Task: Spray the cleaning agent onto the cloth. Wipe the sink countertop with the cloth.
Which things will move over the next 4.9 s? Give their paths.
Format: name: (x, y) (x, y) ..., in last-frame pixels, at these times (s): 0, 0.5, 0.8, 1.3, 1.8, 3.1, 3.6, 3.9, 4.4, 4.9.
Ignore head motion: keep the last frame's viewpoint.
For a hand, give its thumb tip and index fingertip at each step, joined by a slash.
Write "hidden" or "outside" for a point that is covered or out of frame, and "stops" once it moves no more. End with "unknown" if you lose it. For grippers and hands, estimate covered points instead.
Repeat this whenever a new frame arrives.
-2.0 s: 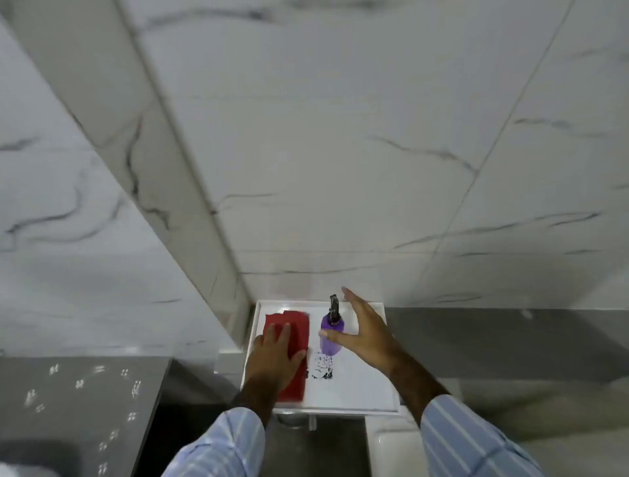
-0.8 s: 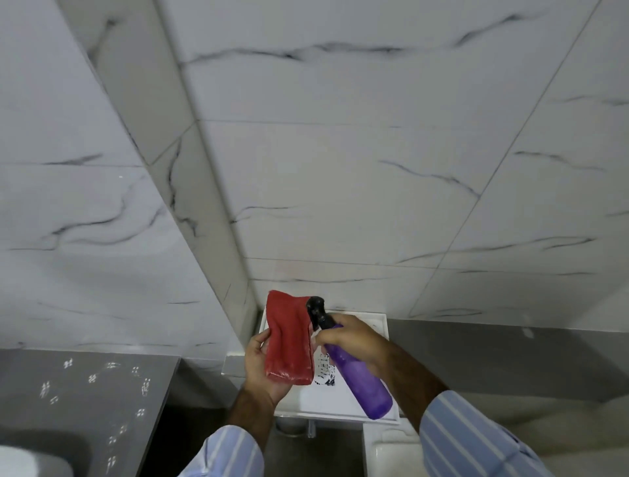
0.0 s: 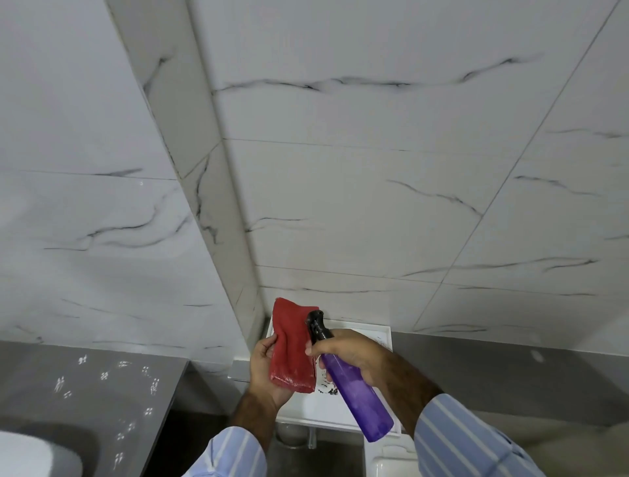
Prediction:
red cloth: (293, 345) (286, 350) (286, 359) (278, 362) (200, 413) (56, 367) (65, 369) (80, 384) (99, 373) (100, 367)
purple spray bottle: (351, 383) (336, 349) (332, 339) (332, 346) (332, 346) hidden hidden hidden hidden hidden
left hand: (285, 337)/(305, 336) (278, 342)/(300, 336) (278, 348)/(299, 347) (271, 353)/(292, 349) (190, 408)/(232, 392) (35, 385)/(49, 377) outside outside outside outside
right hand: (306, 357)/(312, 354) (311, 324)/(318, 330) (317, 329)/(325, 332) (348, 350)/(367, 339) (213, 371)/(218, 367) (96, 372)/(89, 365) (47, 388)/(42, 368) (69, 409)/(55, 391) (84, 394)/(81, 370) (84, 386)/(84, 365)

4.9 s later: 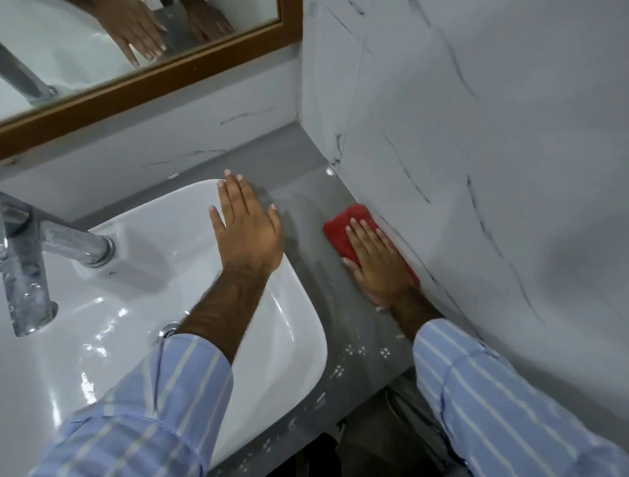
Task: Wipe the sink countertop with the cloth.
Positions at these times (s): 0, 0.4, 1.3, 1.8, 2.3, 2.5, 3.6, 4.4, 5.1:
red cloth: (371, 253) (402, 311) (387, 297) (372, 338) (347, 385) (310, 420) (264, 451) outside outside
left hand: (269, 205)/(237, 180) (269, 204)/(235, 180) (270, 204)/(235, 181) (298, 331)/(266, 293) outside/(83, 430) outside/(40, 457) outside/(6, 465) outside outside
right hand: (346, 258)/(354, 230) (374, 304)/(394, 278) (359, 297)/(371, 266) (344, 334)/(365, 304) (322, 375)/(337, 336) (291, 416)/(302, 373) (245, 469)/(253, 418) outside outside

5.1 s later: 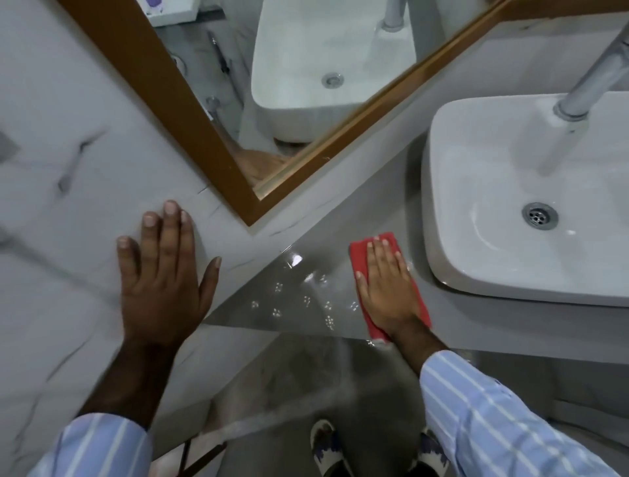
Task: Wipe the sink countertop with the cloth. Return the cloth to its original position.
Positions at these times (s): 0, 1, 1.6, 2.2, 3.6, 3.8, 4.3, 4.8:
red cloth: (388, 287) (359, 304) (258, 322) (381, 321) (364, 304) (361, 303) (481, 355) outside
left hand: (213, 258)/(174, 211) (211, 249)/(176, 209) (217, 252)/(183, 211) (215, 251)/(181, 209) (334, 289)/(315, 287) (331, 292)/(323, 291) (432, 340)/(430, 324) outside
right hand: (363, 272)/(376, 244) (329, 303)/(328, 269) (225, 337)/(235, 299) (364, 310)/(379, 281) (388, 324)/(407, 302) (388, 326)/(397, 317) (526, 380)/(525, 371) outside

